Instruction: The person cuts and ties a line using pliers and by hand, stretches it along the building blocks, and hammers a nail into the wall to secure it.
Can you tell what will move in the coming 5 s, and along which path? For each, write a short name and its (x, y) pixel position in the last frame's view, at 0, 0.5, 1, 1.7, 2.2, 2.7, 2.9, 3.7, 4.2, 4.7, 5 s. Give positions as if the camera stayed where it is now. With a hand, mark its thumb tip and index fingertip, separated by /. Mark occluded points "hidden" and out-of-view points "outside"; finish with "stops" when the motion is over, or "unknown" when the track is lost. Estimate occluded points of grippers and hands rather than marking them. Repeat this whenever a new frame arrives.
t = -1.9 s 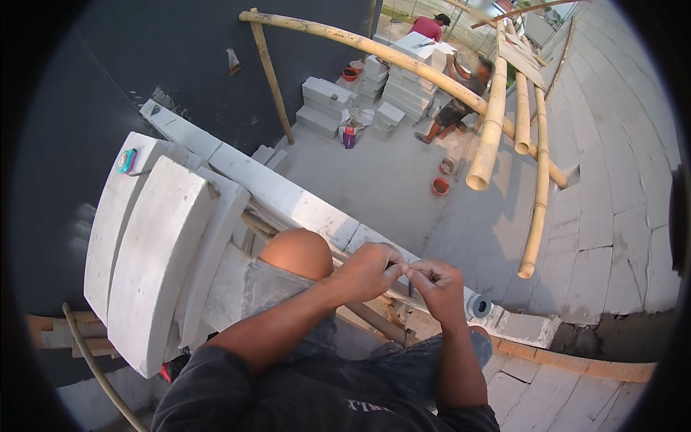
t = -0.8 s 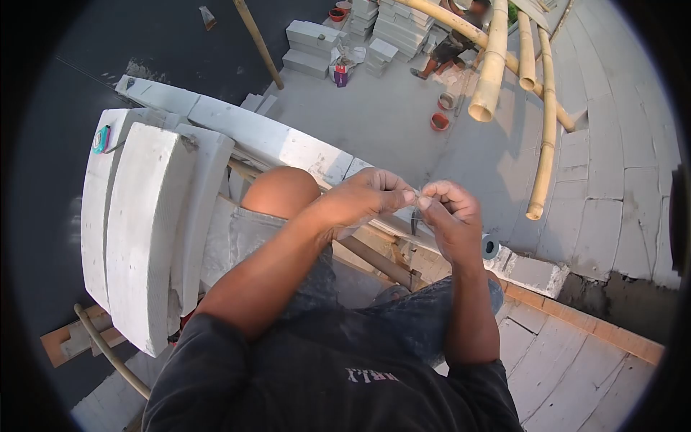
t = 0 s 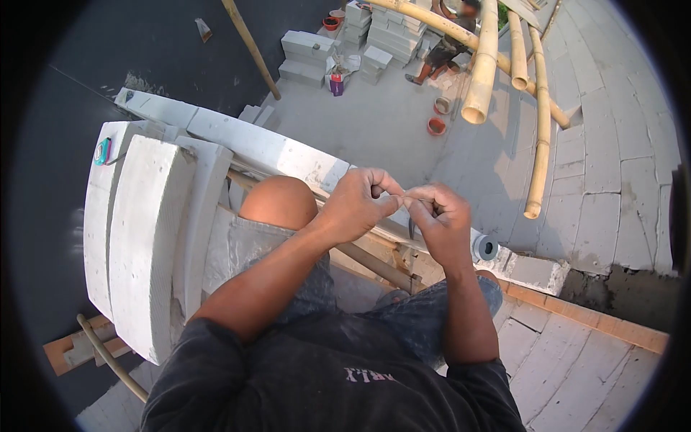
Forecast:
thin white string line: (402, 199) (411, 191) (410, 192) (402, 194) (405, 188) (412, 187) (412, 188) (414, 195) (450, 182) (444, 187) (426, 176)
left hand: (401, 205)/(397, 201) (404, 189)/(401, 188) (406, 195)/(401, 195) (391, 190)/(391, 185) (396, 188)/(399, 181) (413, 191)/(411, 196) (409, 190)/(406, 198) (409, 191)/(403, 198) (448, 179)/(439, 183) (441, 183)/(432, 188) (424, 170)/(412, 173)
right hand: (414, 206)/(409, 197) (415, 198)/(414, 195) (417, 200)/(415, 193) (412, 202)/(404, 188) (411, 194)/(405, 191) (422, 191)/(415, 191) (422, 191)/(415, 192) (442, 204)/(447, 186) (437, 329)/(437, 330) (416, 335)/(411, 334) (441, 347)/(435, 342)

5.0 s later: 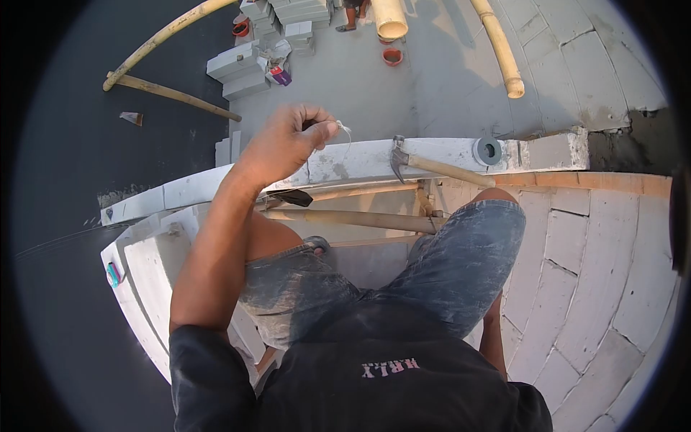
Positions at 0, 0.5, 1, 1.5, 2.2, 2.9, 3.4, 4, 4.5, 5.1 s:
rusty pliers with orange-banded handle: hidden (582, 99) (402, 134) (400, 137) (404, 144) (435, 110) (403, 82) (417, 88) (401, 86) (400, 83)
thin white string line: (344, 130) (344, 123) (336, 137) (336, 143) (342, 149) (338, 131) (366, 132) (386, 143) (383, 142) (377, 107)
left hand: (336, 127)/(330, 136) (330, 120)/(328, 128) (332, 137)/(329, 148) (336, 142)/(330, 153) (341, 152)/(338, 157) (332, 135)/(332, 143) (358, 143)/(357, 144) (377, 153)/(377, 157) (383, 149)/(372, 156) (376, 115)/(372, 127)
right hand: (490, 276)/(483, 272) (546, 142)/(557, 141) (462, 147)/(447, 118) (463, 150)/(446, 125) (462, 148)/(456, 138) (443, 150)/(439, 130) (369, 142)/(375, 136) (399, 140)/(396, 144) (392, 148)/(391, 146) (376, 146)/(383, 142)

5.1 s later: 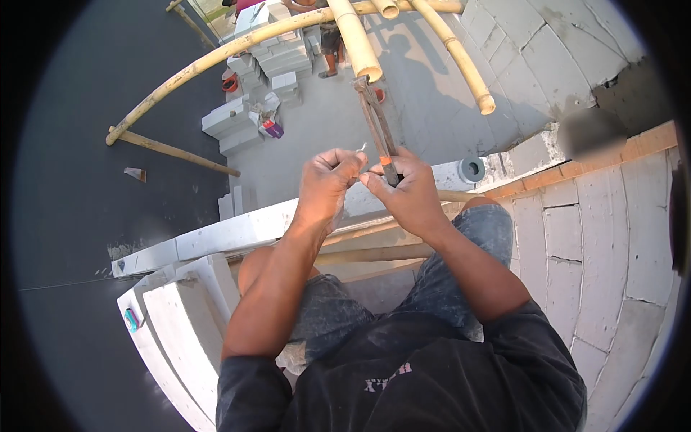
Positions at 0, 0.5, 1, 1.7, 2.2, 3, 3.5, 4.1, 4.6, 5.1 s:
rusty pliers with orange-banded handle: (378, 126) (381, 137) (371, 169) (369, 169) (367, 168) (367, 168) (385, 131) (360, 127) (364, 121) (377, 116)
thin white string line: (363, 149) (354, 146) (327, 137) (326, 138) (325, 138) (326, 138) (332, 133) (354, 144) (350, 141) (355, 138)
left hand: (363, 156)/(361, 166) (354, 148)/(352, 159) (325, 138)/(326, 151) (325, 137)/(327, 149) (323, 138)/(325, 149) (324, 138)/(326, 149) (332, 136)/(333, 149) (352, 143)/(350, 155) stops
right hand: (367, 180)/(372, 177) (385, 180)/(390, 177) (387, 202)/(388, 198) (383, 201)/(392, 194) (382, 200)/(394, 196) (379, 200)/(393, 191) (366, 176)/(374, 171) (365, 169)/(371, 153) (368, 161)/(380, 158) (380, 159)/(390, 155)

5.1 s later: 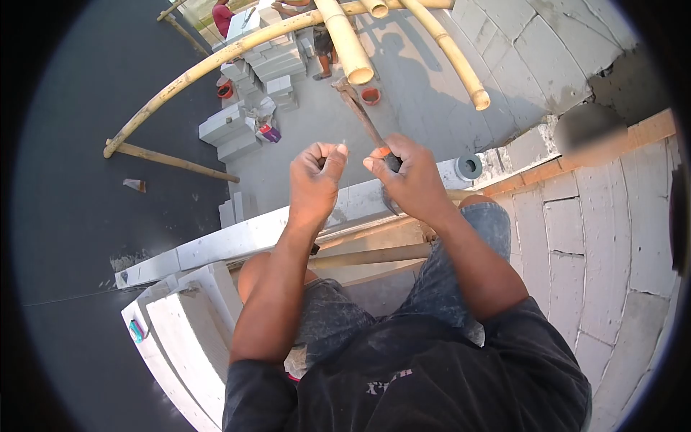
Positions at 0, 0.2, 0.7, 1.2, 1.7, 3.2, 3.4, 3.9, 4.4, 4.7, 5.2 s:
rusty pliers with orange-banded handle: (365, 120) (378, 119) (406, 126) (418, 125) (415, 109) (596, 161) (577, 206) (502, 276) (487, 263) (487, 265) (515, 265)
thin white string line: (344, 144) (357, 153) (391, 168) (405, 174) (400, 167) (540, 126) (560, 137) (559, 149) stops
left hand: (339, 146)/(339, 157) (341, 142)/(340, 148) (390, 162)/(387, 166) (401, 179)/(397, 183) (400, 169)/(393, 175) (541, 127)/(531, 130) (563, 135)/(554, 136) (561, 150)/(553, 147) stops
right hand: (370, 164)/(380, 159) (389, 161)/(396, 155) (415, 167)/(424, 163) (421, 168)/(428, 161) (411, 154)/(419, 147) (550, 163)/(546, 167) (541, 215)/(540, 221) (485, 292)/(490, 292) (476, 285)/(480, 283) (477, 286)/(480, 284) (557, 181)/(556, 180)

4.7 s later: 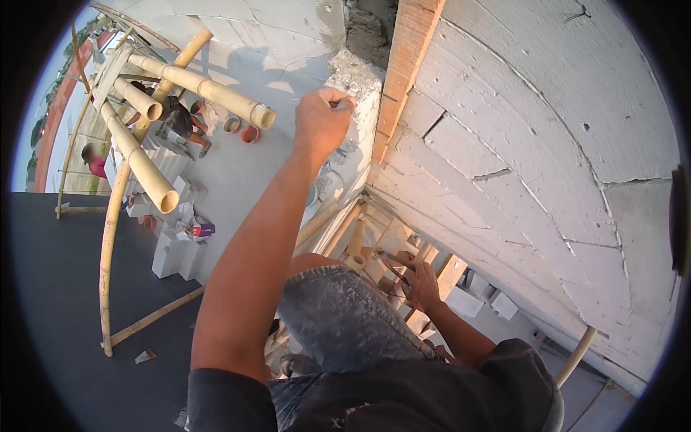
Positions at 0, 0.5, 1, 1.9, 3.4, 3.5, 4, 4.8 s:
thin white string line: (353, 104) (360, 97) (359, 95) (367, 95) (375, 89) (376, 89) (374, 88) (370, 93)
left hand: (352, 101)/(350, 103) (359, 96)/(356, 98) (357, 91)/(356, 96) (363, 92)/(358, 95) (367, 93)/(363, 96) (367, 93)/(363, 98) (367, 96)/(363, 99) (356, 105)/(355, 105)
right hand: (404, 283)/(408, 277) (393, 126)/(395, 122) (381, 107)/(383, 102) (379, 107)/(378, 110) (384, 87)/(374, 88) (384, 89)/(374, 89) (379, 88)/(371, 90) (386, 117)/(382, 111)

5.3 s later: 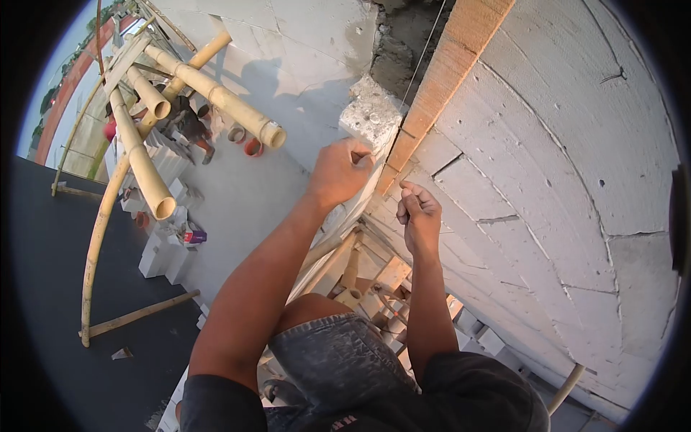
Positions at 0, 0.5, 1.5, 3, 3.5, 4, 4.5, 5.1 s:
thin white string line: (379, 151) (384, 136) (358, 174) (268, 273) (262, 293) (247, 303) (261, 294) (271, 287)
left hand: (373, 158)/(367, 155) (380, 144)/(371, 151) (374, 151)/(368, 153) (170, 291)/(173, 289) (170, 373)/(171, 371) (169, 378)/(172, 379) (166, 376)/(169, 376) (172, 371)/(174, 371)
right hand: (404, 189)/(399, 185) (399, 198)/(394, 197) (396, 207)/(392, 206) (406, 297)/(407, 291) (414, 216)/(418, 202) (392, 164)/(400, 139) (386, 170)/(391, 162) (382, 169)/(381, 167)

